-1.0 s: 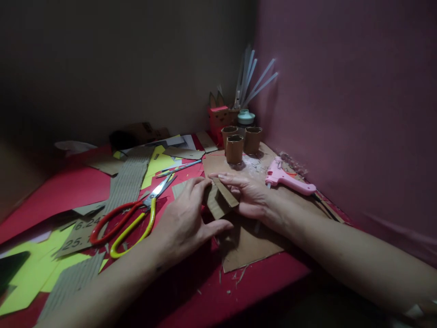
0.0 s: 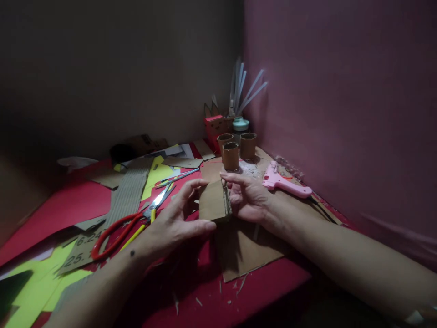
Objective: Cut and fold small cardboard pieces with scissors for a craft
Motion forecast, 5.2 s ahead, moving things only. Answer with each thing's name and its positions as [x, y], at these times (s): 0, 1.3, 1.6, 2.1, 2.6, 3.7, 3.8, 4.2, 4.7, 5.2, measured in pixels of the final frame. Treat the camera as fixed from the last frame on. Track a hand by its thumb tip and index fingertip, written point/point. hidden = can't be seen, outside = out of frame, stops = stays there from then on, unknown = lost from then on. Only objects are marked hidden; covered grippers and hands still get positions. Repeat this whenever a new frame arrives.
small folded brown cardboard piece: [214, 201] [214, 199] [214, 198] [206, 192] [198, 191] [180, 204] [181, 205] [185, 205] [183, 212] [185, 208]
left hand: [216, 222]/[212, 187] [212, 202]/[214, 195] [212, 202]/[209, 187] [208, 202]/[209, 205] [194, 206]/[194, 208] [169, 211]/[178, 204] [171, 211]/[181, 205] [176, 211]/[185, 205] [180, 218]/[195, 213] [182, 216]/[188, 224]

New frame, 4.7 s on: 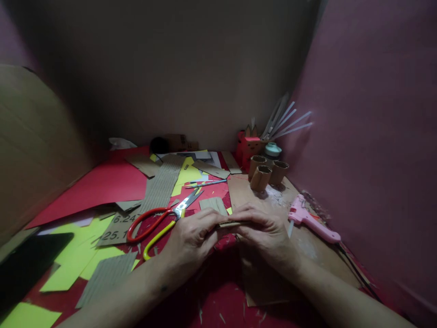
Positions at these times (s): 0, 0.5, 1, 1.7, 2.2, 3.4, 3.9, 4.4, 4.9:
scissors with red and yellow handles: [171, 213] [171, 213] [171, 213] [171, 213] [171, 213] [174, 216] [189, 225] [208, 236] [210, 235]
small folded brown cardboard piece: [229, 223] [230, 219] [229, 219] [227, 214] [225, 220] [246, 214] [253, 207] [257, 203] [256, 204]
left hand: [224, 227]/[237, 226] [225, 226]/[228, 235] [222, 226]/[233, 222] [217, 211]/[223, 201] [225, 228]/[225, 206] [175, 224]/[168, 220] unknown
right hand: [233, 227]/[230, 220] [237, 221]/[239, 215] [237, 221]/[240, 216] [240, 221]/[238, 217] [238, 228]/[232, 213] [240, 217]/[239, 205] [251, 210]/[250, 201] [254, 208]/[258, 202] [250, 209]/[252, 201]

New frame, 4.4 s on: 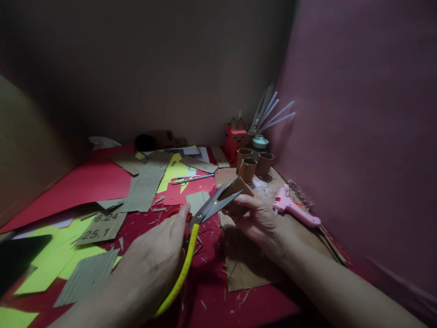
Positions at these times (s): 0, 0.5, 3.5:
scissors with red and yellow handles: [192, 230] [196, 229] [173, 208]
small folded brown cardboard piece: [236, 194] [235, 195] [226, 203]
left hand: [183, 254]/[195, 210] [186, 249]/[196, 210] [193, 217]/[200, 216]
right hand: [232, 199]/[237, 193] [229, 200]/[232, 192] [222, 208]/[226, 200]

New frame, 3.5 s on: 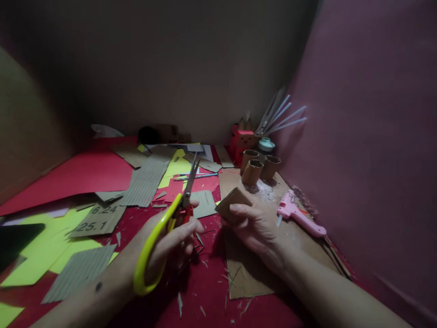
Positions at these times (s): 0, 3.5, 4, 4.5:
scissors with red and yellow handles: [179, 206] [194, 231] [188, 223] [181, 213]
left hand: [197, 216]/[203, 216] [178, 251]/[191, 238] unknown
right hand: [229, 210]/[233, 201] [231, 202]/[235, 195] [232, 198]/[234, 192] [225, 207]/[228, 203]

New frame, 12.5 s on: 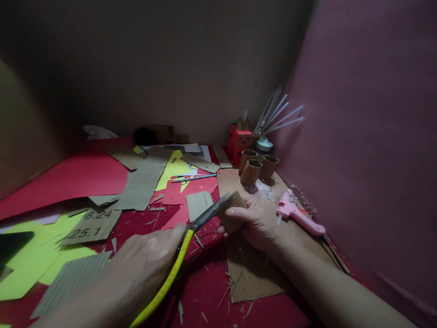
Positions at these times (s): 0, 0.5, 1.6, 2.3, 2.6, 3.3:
small folded brown cardboard piece: [232, 211] [232, 214] [229, 218] [225, 224] [226, 222] [226, 213]
right hand: [226, 214]/[220, 203] [225, 216]/[221, 207] [223, 220]/[218, 211] [220, 225]/[214, 214] [220, 223]/[216, 215] [222, 216]/[216, 211]

